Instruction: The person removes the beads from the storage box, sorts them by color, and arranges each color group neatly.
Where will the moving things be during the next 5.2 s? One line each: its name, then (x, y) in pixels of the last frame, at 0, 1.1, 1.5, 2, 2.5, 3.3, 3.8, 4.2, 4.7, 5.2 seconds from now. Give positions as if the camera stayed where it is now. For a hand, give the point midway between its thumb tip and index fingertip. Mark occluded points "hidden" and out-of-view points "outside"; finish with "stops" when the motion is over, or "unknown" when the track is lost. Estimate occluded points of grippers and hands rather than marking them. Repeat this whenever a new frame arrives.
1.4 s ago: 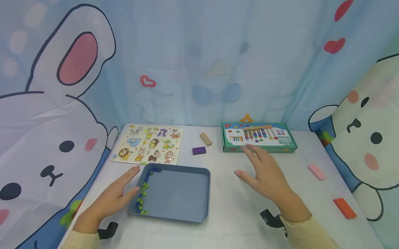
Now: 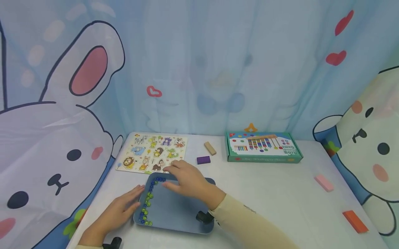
green bead: hidden hidden hidden hidden (162, 184) (189, 171) (216, 174) (228, 179) hidden hidden
right hand: (169, 178) (156, 197) (155, 197) (160, 194) (166, 187) (193, 173) (219, 176) (232, 181) (237, 186) (237, 185)

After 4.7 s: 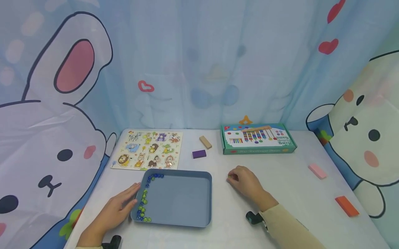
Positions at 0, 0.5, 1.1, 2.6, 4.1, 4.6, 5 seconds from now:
green bead: hidden hidden hidden hidden (166, 176) (188, 168) (204, 165)
right hand: (233, 179) (234, 178) (210, 167) (149, 196) (172, 178) (193, 169) (209, 167)

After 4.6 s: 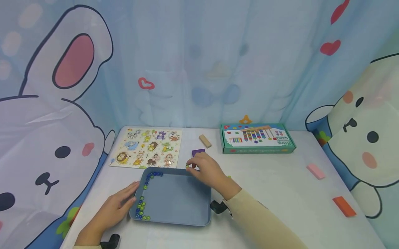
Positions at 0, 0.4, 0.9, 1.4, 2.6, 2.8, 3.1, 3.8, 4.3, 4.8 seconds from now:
green bead: (188, 167) (204, 164) (225, 165) (234, 174) (234, 178) stops
right hand: (193, 168) (209, 166) (229, 167) (240, 176) (237, 169) (226, 167) (207, 166) (164, 186) (151, 207) (149, 208)

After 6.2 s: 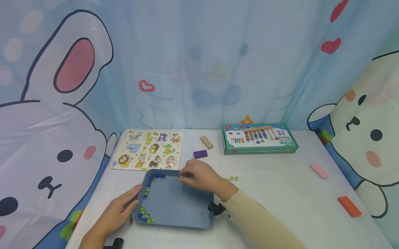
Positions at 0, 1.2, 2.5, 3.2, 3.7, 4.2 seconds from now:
green bead: (181, 177) (233, 172) (240, 179) stops
right hand: (187, 180) (238, 173) (245, 181) (228, 165) (189, 170) (166, 187)

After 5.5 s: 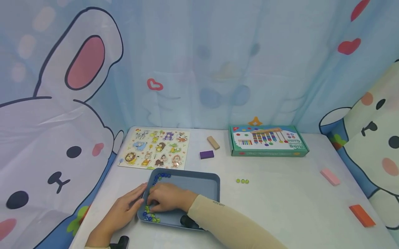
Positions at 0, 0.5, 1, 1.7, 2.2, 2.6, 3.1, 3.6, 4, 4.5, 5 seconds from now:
green bead: hidden hidden (147, 210) (163, 192) (184, 179) (203, 172) (232, 170) (250, 177) (252, 181) stops
right hand: (155, 209) (154, 212) (153, 212) (169, 193) (190, 181) (209, 174) (239, 172) (257, 179) (258, 182) (260, 183) (253, 172)

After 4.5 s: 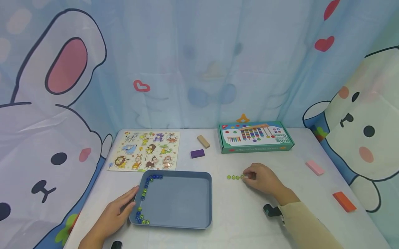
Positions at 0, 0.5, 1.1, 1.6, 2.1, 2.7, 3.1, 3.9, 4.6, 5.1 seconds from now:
green bead: hidden (148, 222) (148, 222) (148, 222) (148, 222) (148, 222) (144, 220) (148, 214) (176, 184) (209, 175)
right hand: (250, 178) (243, 168) (207, 168) (179, 178) (160, 198) (152, 217) (151, 220) (154, 213) (183, 185) (216, 176)

